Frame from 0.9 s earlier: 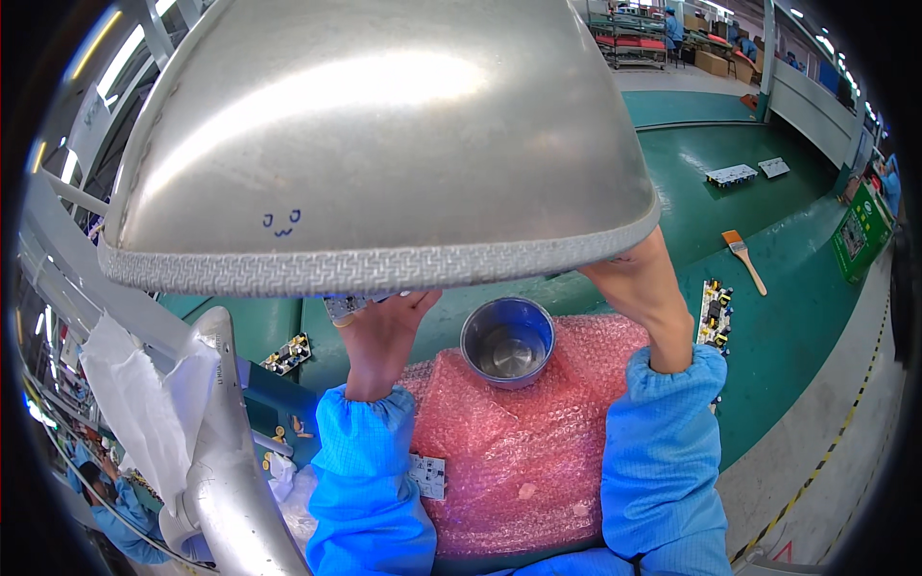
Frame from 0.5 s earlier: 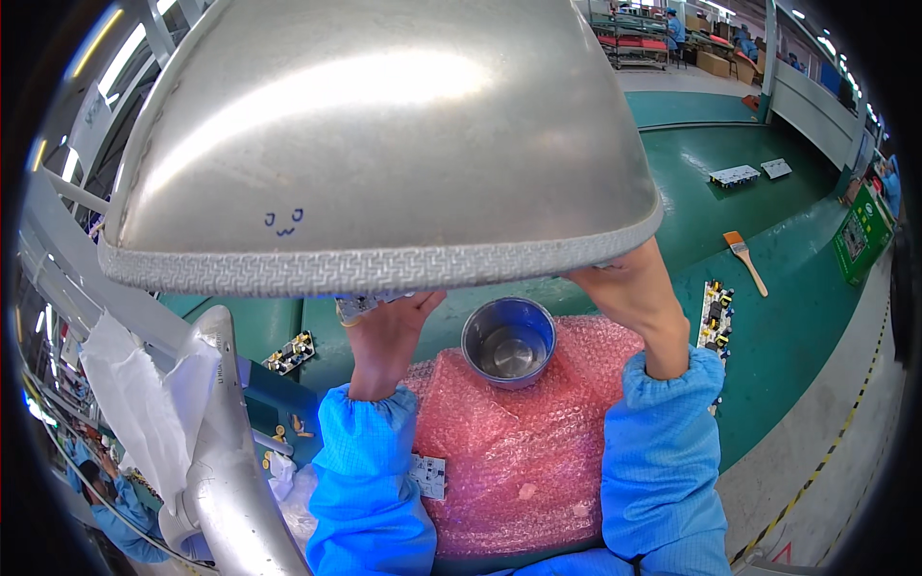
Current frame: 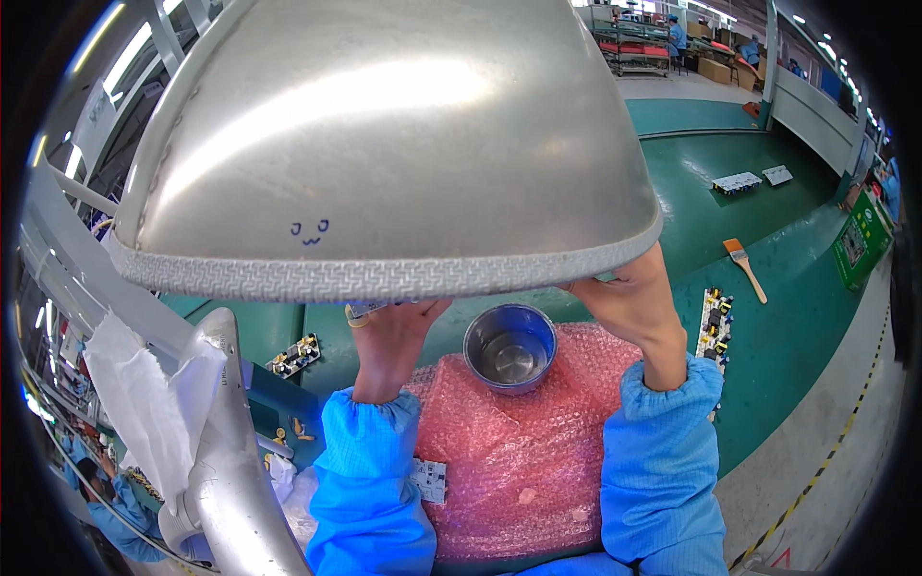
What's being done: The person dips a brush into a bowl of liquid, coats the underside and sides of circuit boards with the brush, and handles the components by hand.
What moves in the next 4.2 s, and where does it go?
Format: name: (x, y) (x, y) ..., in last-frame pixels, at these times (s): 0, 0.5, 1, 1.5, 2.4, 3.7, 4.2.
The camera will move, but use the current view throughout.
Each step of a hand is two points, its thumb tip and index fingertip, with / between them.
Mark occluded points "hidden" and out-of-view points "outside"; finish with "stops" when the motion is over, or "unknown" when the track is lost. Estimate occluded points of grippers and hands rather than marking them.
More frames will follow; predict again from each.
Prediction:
white circuit board: (375, 308) (406, 310) (399, 303) (411, 304) hidden (417, 283) (400, 282)
small wooden-handled brush: hidden hidden hidden hidden (579, 315) (624, 305) (606, 269)
left hand: (365, 280)/(403, 253) (386, 281)/(423, 257) (376, 280)/(416, 255) (388, 281)/(428, 255) (337, 274)/(372, 253) (374, 274)/(407, 267) (363, 274)/(401, 272)
right hand: (552, 272)/(549, 242) (534, 275)/(533, 246) (565, 228)/(563, 207) (575, 224)/(571, 202) (588, 328)/(578, 315) (637, 316)/(625, 300) (640, 241)/(633, 245)

